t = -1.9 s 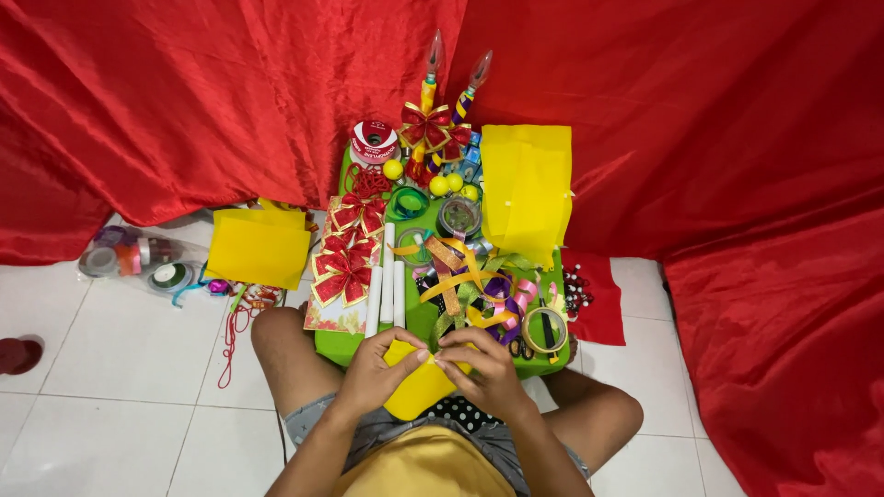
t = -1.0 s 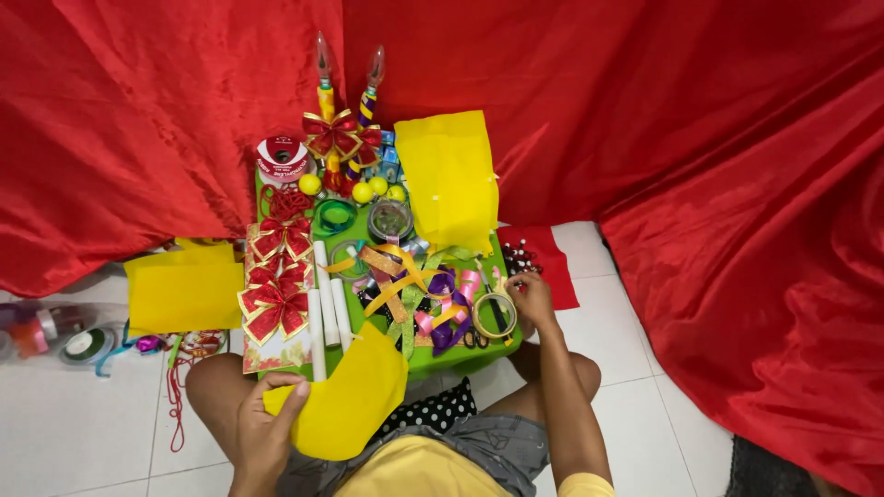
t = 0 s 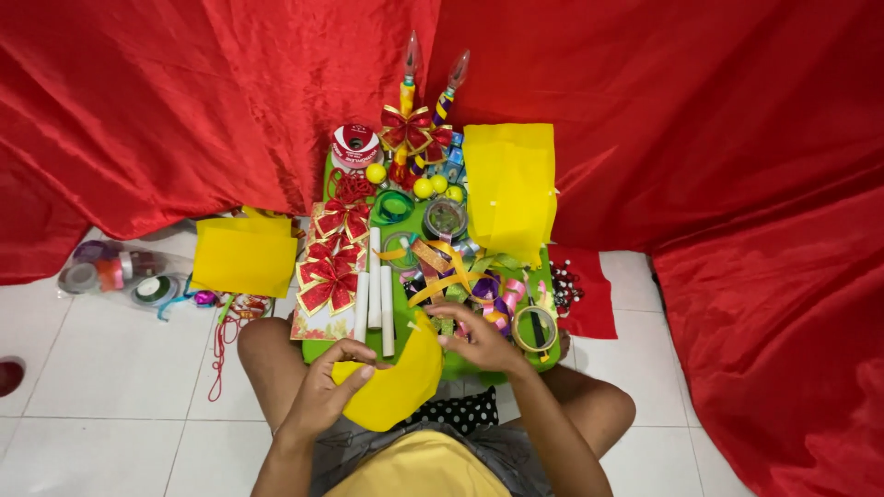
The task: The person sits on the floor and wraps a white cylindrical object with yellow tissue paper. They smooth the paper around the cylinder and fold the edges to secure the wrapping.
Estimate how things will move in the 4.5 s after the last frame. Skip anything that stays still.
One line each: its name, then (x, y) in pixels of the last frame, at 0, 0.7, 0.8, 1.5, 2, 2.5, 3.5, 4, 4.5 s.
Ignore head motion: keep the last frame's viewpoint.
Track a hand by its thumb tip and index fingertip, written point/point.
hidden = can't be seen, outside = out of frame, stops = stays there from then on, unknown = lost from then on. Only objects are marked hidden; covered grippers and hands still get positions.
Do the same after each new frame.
yellow tissue paper sheet: (394, 382) (383, 366) (377, 362) (407, 400) (394, 384) (389, 381) (392, 281) (395, 243) (395, 243)
left hand: (373, 368)/(371, 361) (335, 348)/(323, 323) (345, 348)/(335, 325) (403, 377)/(406, 378) (364, 362)/(368, 363) (362, 359)/(366, 359) (324, 308)/(297, 292) unknown
right hand: (438, 338)/(425, 312) (423, 351)/(419, 350) (416, 368)/(408, 355) (416, 395)/(413, 389) (556, 304)/(556, 303) (548, 302)/(550, 300) (415, 301)/(436, 282) (279, 447)/(303, 407) (306, 451)/(300, 447)

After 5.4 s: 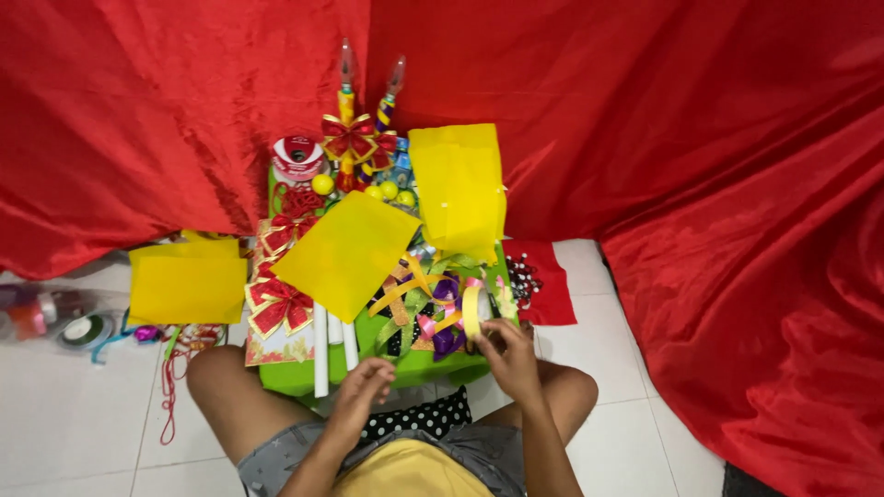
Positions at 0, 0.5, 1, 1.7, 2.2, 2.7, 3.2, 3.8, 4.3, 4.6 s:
yellow tissue paper sheet: (347, 254) (347, 254) (347, 254) (347, 254) (347, 254) (346, 246) (304, 361) (357, 400) (473, 357) (499, 370)
white cylindrical tube: (334, 324) (334, 324) (334, 324) (334, 324) (334, 324) (334, 324) (334, 324) (334, 324) (334, 324) (319, 290)
roll of masking tape: (474, 312) (395, 354) (388, 359) (413, 346) (462, 317) (455, 323) stops
small piece of masking tape: hidden hidden hidden hidden hidden hidden hidden hidden (591, 334) (609, 344)
left hand: (385, 371)/(393, 372) (406, 383)/(404, 374) (400, 387)/(398, 378) (426, 381)/(434, 363) (367, 320)/(360, 303) (340, 295)/(338, 289) (264, 371)/(266, 368) (325, 420)/(331, 409) (360, 366)/(367, 351) (334, 290)/(322, 283)
right hand: (475, 338)/(476, 329) (413, 382)/(407, 367) (412, 368)/(412, 368) (443, 357)/(457, 324) (455, 340)/(460, 313) (442, 350)/(456, 320) (386, 363)/(426, 311) (383, 398)/(383, 360) (530, 352)/(589, 338) (545, 358)/(607, 346)

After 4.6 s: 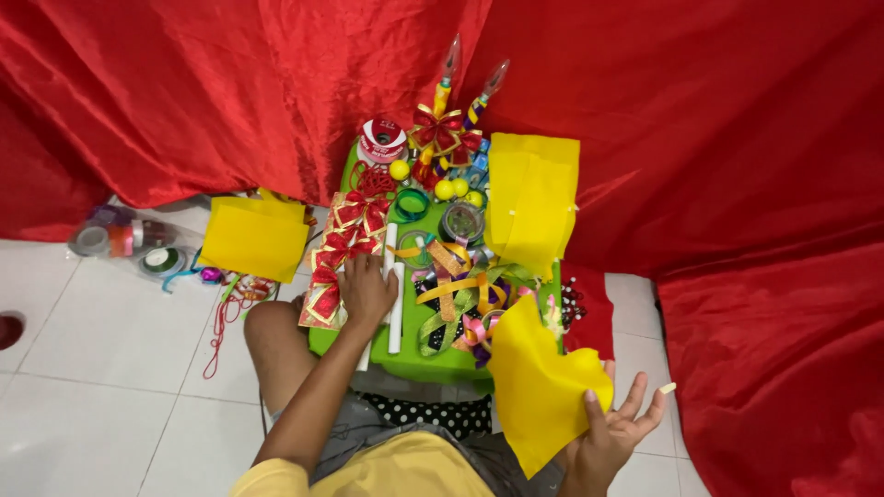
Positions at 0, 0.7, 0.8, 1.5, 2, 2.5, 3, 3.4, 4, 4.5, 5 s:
yellow tissue paper sheet: (544, 387) (526, 390) (520, 388) (471, 390) (403, 461) (407, 450) (430, 365) (428, 380) (443, 377) (448, 364) (442, 373)
white cylindrical tube: (389, 268) (380, 235) (382, 257) (410, 381) outside (504, 465) (418, 407) (427, 407) (430, 382) (450, 358) (468, 374)
small piece of masking tape: (667, 388) (654, 370) (644, 364) (598, 345) hidden hidden hidden hidden hidden hidden hidden
left hand: (391, 272)/(381, 263) (374, 238)/(365, 237) (372, 253)/(373, 250) (414, 366)/(433, 359) (420, 441)/(435, 438) (412, 407)/(421, 402) (413, 375)/(417, 367) (413, 371)/(420, 360) (382, 377)/(398, 317) (389, 352)/(387, 317) (392, 366)/(397, 342)
right hand: (595, 386)/(663, 390) (578, 385)/(646, 373) (568, 384)/(635, 368) (542, 390)/(592, 349) (485, 372)/(475, 324) (449, 391)/(444, 334) (474, 366)/(474, 325) (462, 370)/(470, 323) (512, 346)/(534, 303) (523, 342)/(548, 303) (516, 358)/(538, 315)

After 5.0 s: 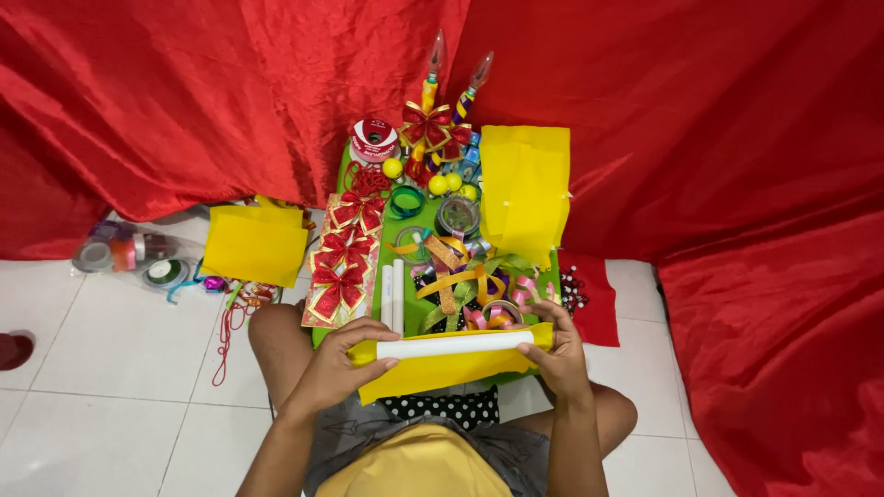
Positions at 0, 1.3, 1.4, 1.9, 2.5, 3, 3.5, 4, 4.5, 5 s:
yellow tissue paper sheet: (445, 364) (445, 360) (444, 362) (447, 367) (446, 361) (452, 338) (444, 336) (439, 322) stops
white cylindrical tube: (454, 345) (442, 350) (439, 351) (440, 358) (443, 354) (465, 353) (462, 347) (461, 329) stops
small piece of masking tape: hidden hidden hidden hidden hidden (536, 340) (538, 367) (466, 330) (457, 329) (454, 327)
left hand: (395, 361)/(399, 337) (401, 375)/(399, 330) (414, 380)/(413, 329) (424, 377)/(432, 348) (415, 366)/(434, 345) (427, 346)/(449, 335) (425, 346)/(449, 331) (430, 333)/(450, 317) stops
right hand: (518, 347)/(537, 303) (504, 351)/(518, 311) (501, 353)/(515, 312) (499, 357)/(513, 318) (502, 353)/(517, 316) (516, 375)/(543, 344) (513, 394)/(536, 372) (467, 385)/(464, 339) (459, 385)/(457, 338) (456, 382)/(453, 333)

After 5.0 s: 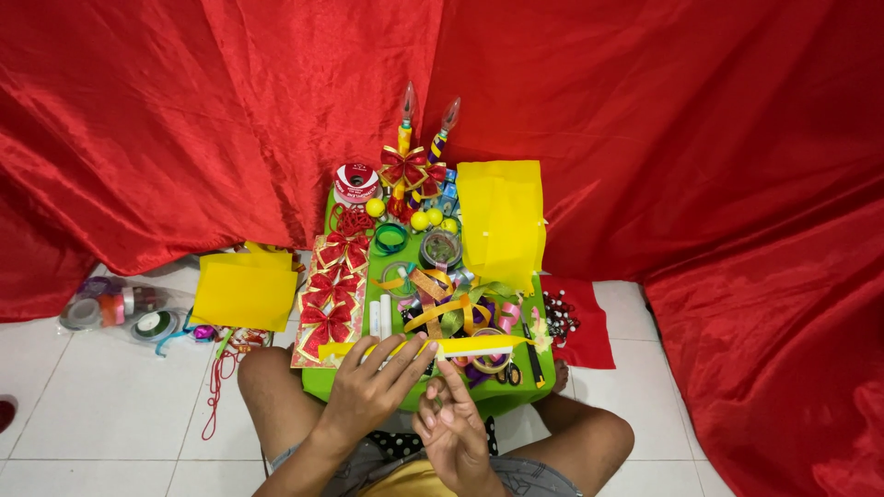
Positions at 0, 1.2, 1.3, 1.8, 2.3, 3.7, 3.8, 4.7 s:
left hand: (415, 360)/(433, 343) (394, 366)/(427, 356) (400, 370)/(431, 360) (399, 366)/(427, 351) (412, 367)/(437, 353) (423, 365)/(432, 355) (422, 364)/(432, 355) (404, 357)/(415, 347)
right hand: (444, 409)/(439, 360) (469, 391)/(483, 361) (461, 384)/(463, 347) (473, 362)/(452, 344) (465, 372)/(448, 357) (468, 366)/(446, 351) (471, 366)/(449, 351) (444, 358)/(440, 338)

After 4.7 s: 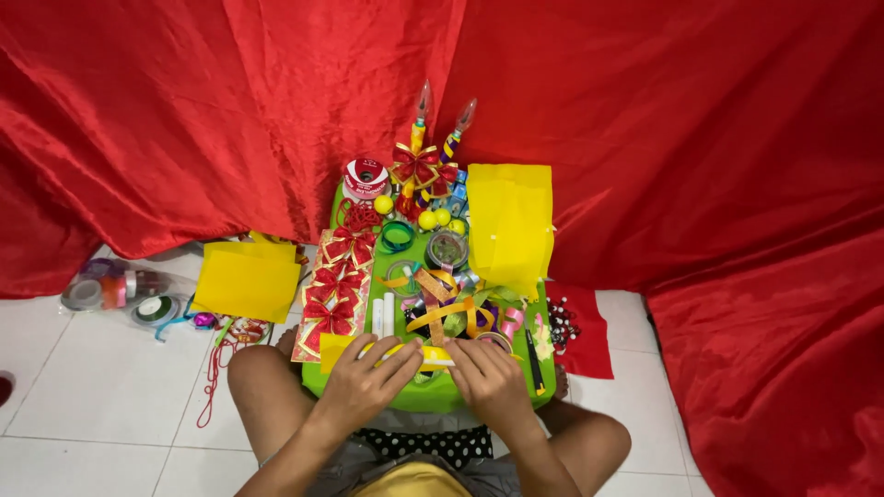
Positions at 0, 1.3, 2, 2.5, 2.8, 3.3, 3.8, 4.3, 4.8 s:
yellow tissue paper sheet: (421, 355) (429, 303) (425, 300) (426, 305) (418, 304) (412, 293) (419, 305) (415, 309) (421, 288)
white cylindrical tube: (432, 362) (437, 318) (430, 311) (423, 315) (414, 312) (410, 312) (420, 321) (416, 325) (424, 308)
left hand: (408, 359)/(420, 349) (444, 322)/(440, 306) (451, 327)/(429, 299) (440, 326)/(425, 303) (435, 325)/(418, 299) (431, 318)/(423, 296) (411, 307)/(421, 306) (414, 312)/(414, 300) (429, 305)/(429, 292)
right hand: (448, 362)/(445, 342) (467, 344)/(469, 319) (457, 339)/(462, 318) (461, 349)/(470, 321) (450, 354)/(456, 311) (465, 337)/(453, 312) (459, 339)/(445, 323) (451, 344)/(445, 324) (444, 346)/(448, 321)

